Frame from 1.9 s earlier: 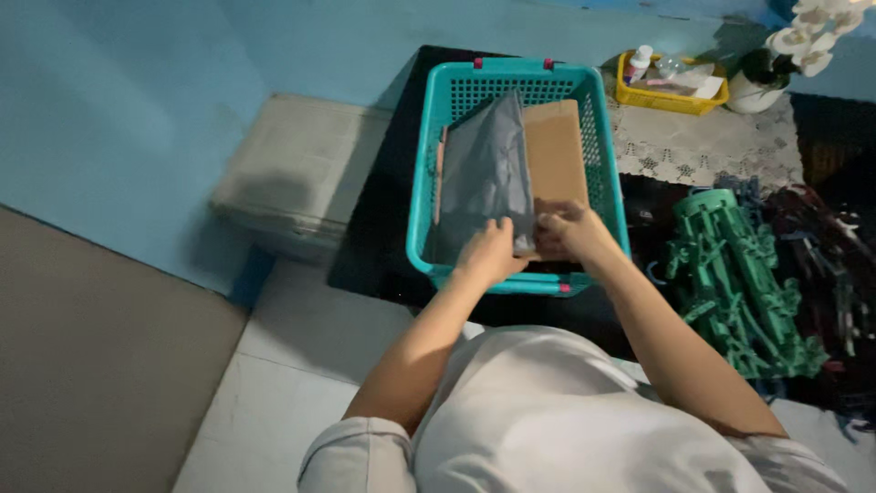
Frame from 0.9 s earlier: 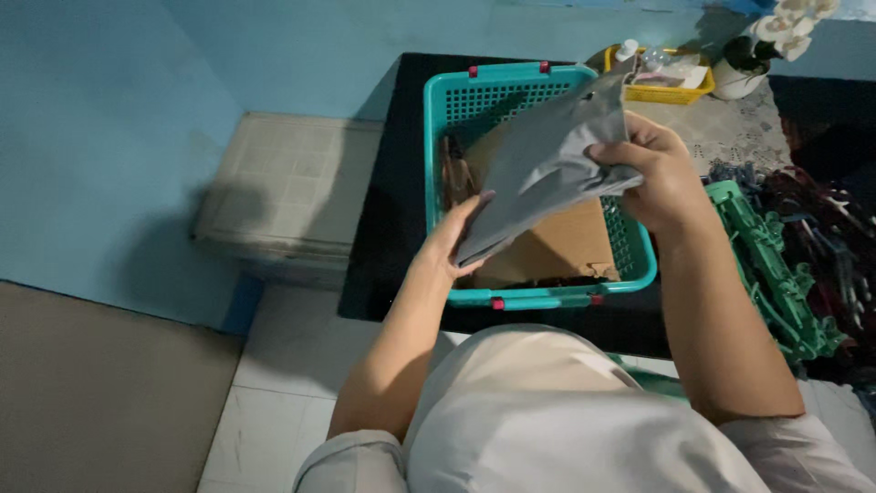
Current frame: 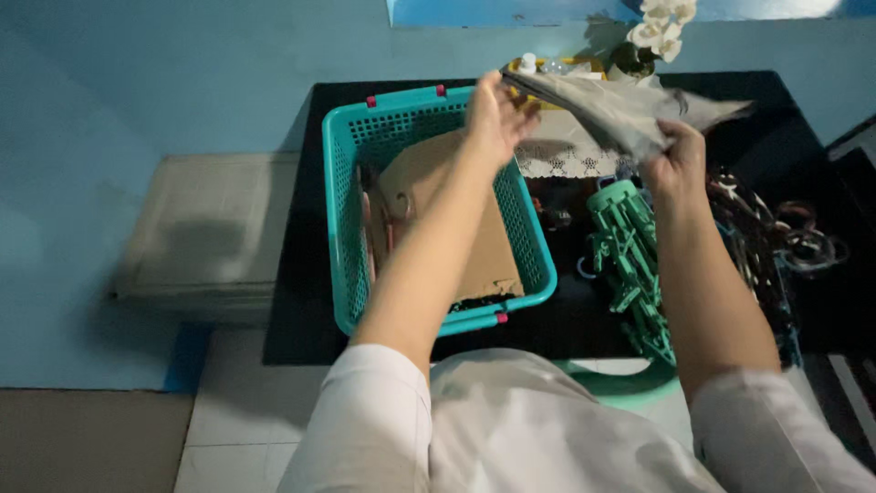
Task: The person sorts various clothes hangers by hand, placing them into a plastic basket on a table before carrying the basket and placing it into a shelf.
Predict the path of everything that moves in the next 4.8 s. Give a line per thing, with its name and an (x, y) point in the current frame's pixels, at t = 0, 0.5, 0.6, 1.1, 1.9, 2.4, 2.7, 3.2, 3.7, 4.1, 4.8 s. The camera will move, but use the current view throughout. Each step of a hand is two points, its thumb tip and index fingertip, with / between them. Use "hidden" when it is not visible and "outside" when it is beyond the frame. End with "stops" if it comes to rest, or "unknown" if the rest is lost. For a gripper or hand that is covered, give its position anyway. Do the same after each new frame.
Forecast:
teal plastic basket: (435, 208) (435, 208) (435, 208) (394, 192) (330, 244) stops
grey plastic mailer bag: (623, 112) (520, 139) stops
folded brown cardboard sheet: (458, 226) (458, 226) (458, 226) (458, 226) (348, 201) (329, 152) (337, 109) (511, 46) (452, 84) (431, 99) (366, 131)
bunch of pink hangers: (372, 223) (372, 223) (372, 223) (372, 223) (372, 223) (372, 223) (372, 223) (372, 223) (372, 223) (372, 223) (326, 251)
left hand: (501, 74)/(522, 85) (427, 171)/(423, 158) (384, 190)/(381, 174) (328, 251)/(299, 219) (413, 275)/(377, 222) (335, 200)/(319, 148) (334, 146)/(325, 92) (440, 88)/(430, 19) (411, 215)/(408, 164) (320, 232)/(311, 204) (374, 265)/(371, 266)
right hand: (661, 118)/(646, 108) (535, 165)/(534, 178) (519, 176)/(514, 182) (492, 188)/(488, 158) (437, 234)/(406, 204) (438, 127)/(422, 88) (468, 82)/(460, 33) (566, 49)/(597, 14) (475, 146)/(472, 142) (458, 148)/(465, 133) (396, 270)/(384, 261)

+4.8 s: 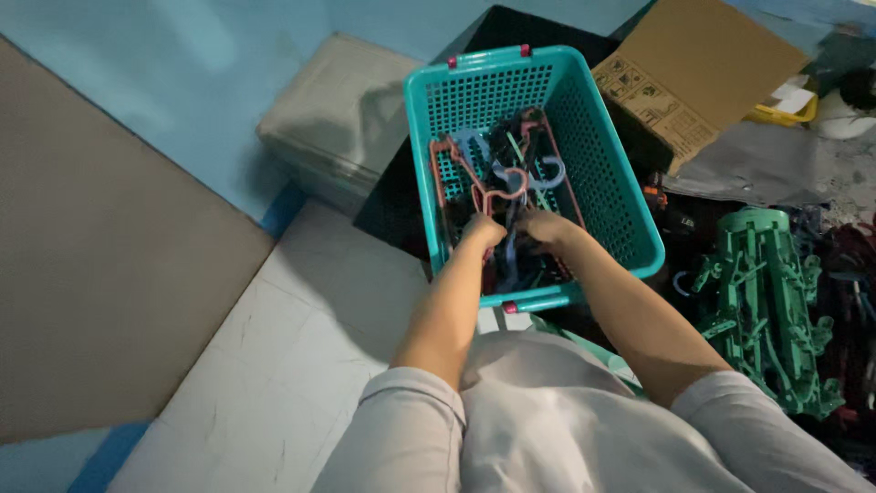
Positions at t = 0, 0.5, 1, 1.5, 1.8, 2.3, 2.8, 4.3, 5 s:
bunch of pink hangers: (463, 199) (478, 189) (463, 187) (476, 207) (488, 198) (435, 201) (463, 204) (407, 161) (846, 152)
light blue plastic hanger: (512, 205) (537, 199) (541, 184) (519, 228) (513, 222) (586, 181) (554, 190) (428, 195) hidden
thin black hanger: hidden (513, 187) (501, 177) (522, 179) (514, 170) (612, 125) (503, 175) (432, 171) (677, 179)
green plastic clip-hanger arm: (527, 171) (527, 171) (527, 171) (527, 171) (527, 171) (527, 171) (527, 171) (533, 149) (707, 260)
left hand: (498, 230)/(493, 230) (489, 192)/(484, 196) (480, 194)/(475, 200) (488, 206)/(471, 193) (492, 206)/(481, 201) (455, 181)/(461, 190) (489, 189)/(485, 203) (457, 181)/(452, 184) (693, 203)/(677, 207)
right hand: (518, 243)/(510, 230) (550, 206)/(547, 205) (553, 200)/(558, 196) (514, 228)/(517, 225) (492, 222)/(491, 221) (613, 160)/(607, 166) (576, 158)/(568, 167) (546, 190)/(552, 185) (674, 268)/(675, 259)

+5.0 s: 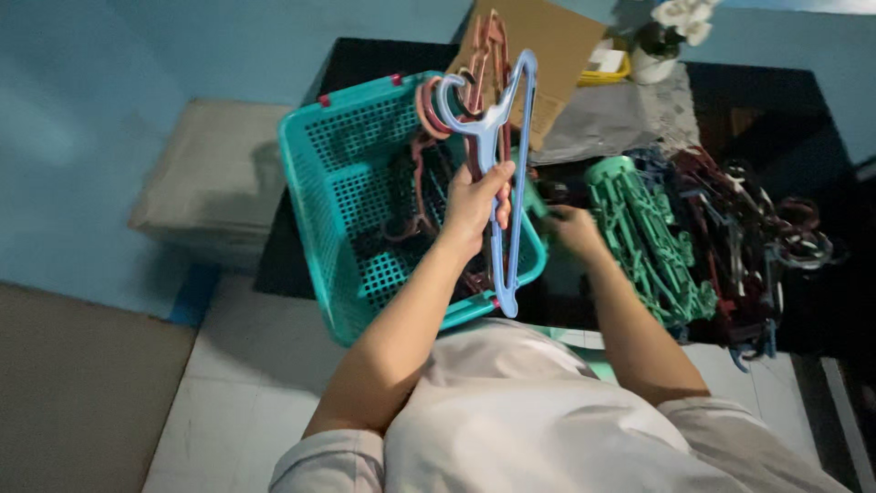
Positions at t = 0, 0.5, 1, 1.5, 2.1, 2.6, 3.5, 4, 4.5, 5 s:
bunch of pink hangers: (482, 116) (397, 138) (278, 213) (270, 216) (300, 237) (351, 255) (316, 252) (349, 215) stops
light blue plastic hanger: (504, 164) (436, 183) (306, 237) (292, 242) (318, 251) (365, 253) (313, 246) (390, 195) stops
thin black hanger: (490, 151) (389, 194) (297, 234) (288, 236) (313, 246) (358, 255) (316, 249) (321, 234) hidden hidden
bunch of black and brown hangers: (431, 203) (431, 203) (424, 209) (423, 202) (411, 210) (391, 239) (346, 237) (350, 220) (407, 197) (407, 197)
green folding clip hanger: (646, 240) (646, 240) (646, 240) (646, 240) (646, 240) (646, 240) (646, 240) (646, 240) (646, 240) (644, 186)
left hand: (509, 166)/(501, 173) (433, 178)/(428, 184) (314, 223)/(313, 229) (305, 229)/(304, 234) (327, 215)/(323, 222) (374, 244)/(373, 245) (357, 240)/(332, 255) (374, 218)/(358, 227) (511, 167)/(492, 150) (617, 219)/(605, 212)
right hand: (547, 219)/(546, 211) (505, 164)/(500, 161) (411, 263)/(417, 244) (407, 250)/(423, 216) (385, 198)/(387, 207) (381, 255)/(375, 255) (358, 268)/(346, 259) (381, 240)/(382, 234) (539, 163)/(532, 155) (628, 229)/(681, 178)

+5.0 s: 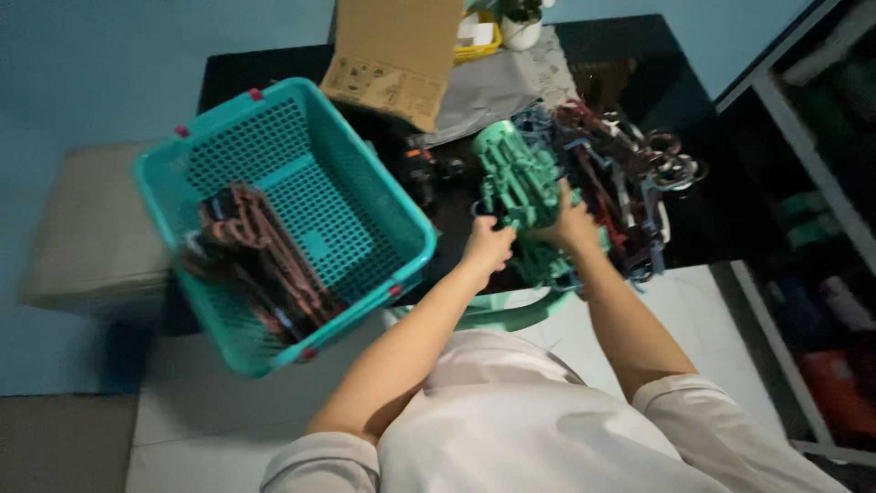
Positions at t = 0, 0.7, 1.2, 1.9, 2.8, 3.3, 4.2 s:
green folding clip hanger: (527, 199) (578, 158) (631, 155) (653, 129) (432, 123) (351, 210) (338, 206)
left hand: (512, 233)/(502, 225) (497, 183)/(493, 188) (587, 164)/(577, 154) (591, 113)/(591, 101) (318, 150)/(387, 123) (334, 217)/(333, 204) (437, 164)/(404, 146)
right hand: (532, 235)/(569, 177) (617, 201)/(627, 159) (678, 206)/(670, 160) (701, 182)/(683, 138) (505, 131)/(485, 122) (390, 221)/(382, 202) (496, 172)/(489, 173)

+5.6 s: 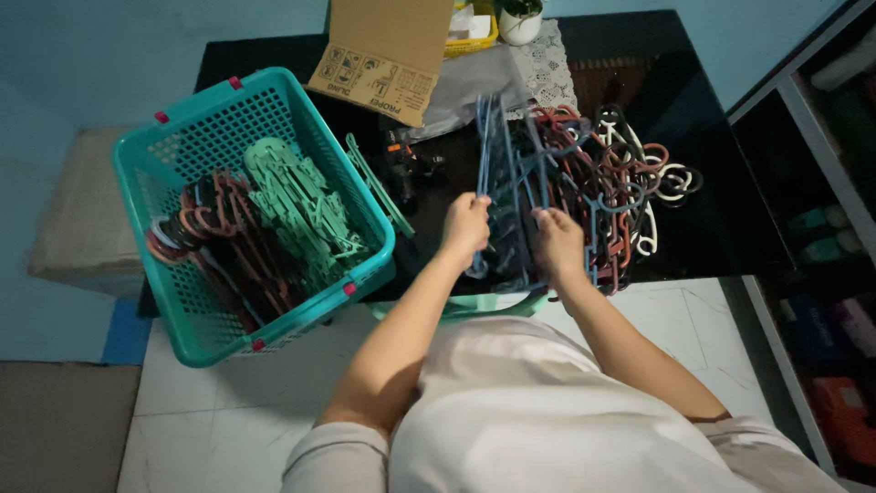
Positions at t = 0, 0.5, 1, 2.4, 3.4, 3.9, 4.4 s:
dark blue clip hanger: (523, 185) (506, 176) (459, 206) outside (124, 366) (139, 307) (102, 309)
small grey-blue hanger: (483, 181) (455, 156) (399, 165) outside (122, 357) (130, 306) (84, 315)
left hand: (485, 199)/(490, 209) (461, 169)/(459, 179) (408, 167)/(412, 175) (173, 409)/(179, 363) (221, 339)/(218, 321) (199, 337)/(195, 323) (204, 329)/(195, 319)
right hand: (540, 214)/(532, 217) (534, 195)/(523, 189) (517, 203)/(503, 198) (183, 377)/(176, 347) (265, 269)/(276, 264) (224, 283)/(240, 273) (226, 245)/(238, 241)

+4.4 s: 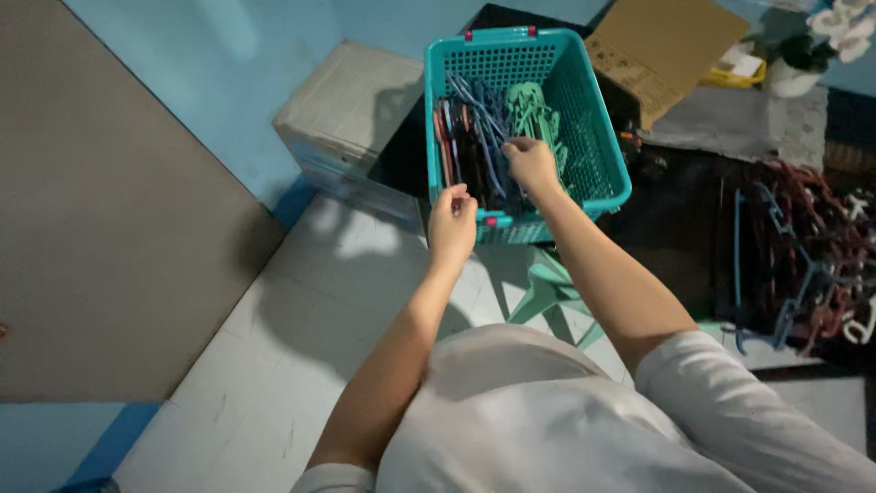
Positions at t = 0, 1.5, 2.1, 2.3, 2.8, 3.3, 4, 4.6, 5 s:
dark blue clip hanger: (493, 137) (628, 173) stops
small grey-blue hanger: (482, 134) (629, 168) stops
black plastic hanger: (721, 253) (721, 253) (753, 300) (755, 306) (682, 227) (658, 241) (673, 264) (663, 276) (638, 281)
blue plastic hanger: (760, 264) (760, 264) (760, 264) (760, 264) (760, 264) (692, 270) (751, 295) (732, 277) (704, 287)
left hand: (472, 199)/(465, 188) (720, 304)/(711, 288) (751, 286)/(760, 236) (757, 287)/(743, 278) (686, 195)/(687, 211) (689, 198)/(689, 202) (714, 219)/(707, 207) (722, 233)/(718, 202) (684, 217)/(676, 191)
right hand: (503, 146)/(507, 148) (695, 300)/(710, 307) (788, 305)/(788, 300) (783, 305)/(776, 305) (763, 258)/(781, 240) (684, 276)/(692, 281) (720, 264)/(719, 264) (700, 270)/(707, 276) (708, 270)/(715, 276)

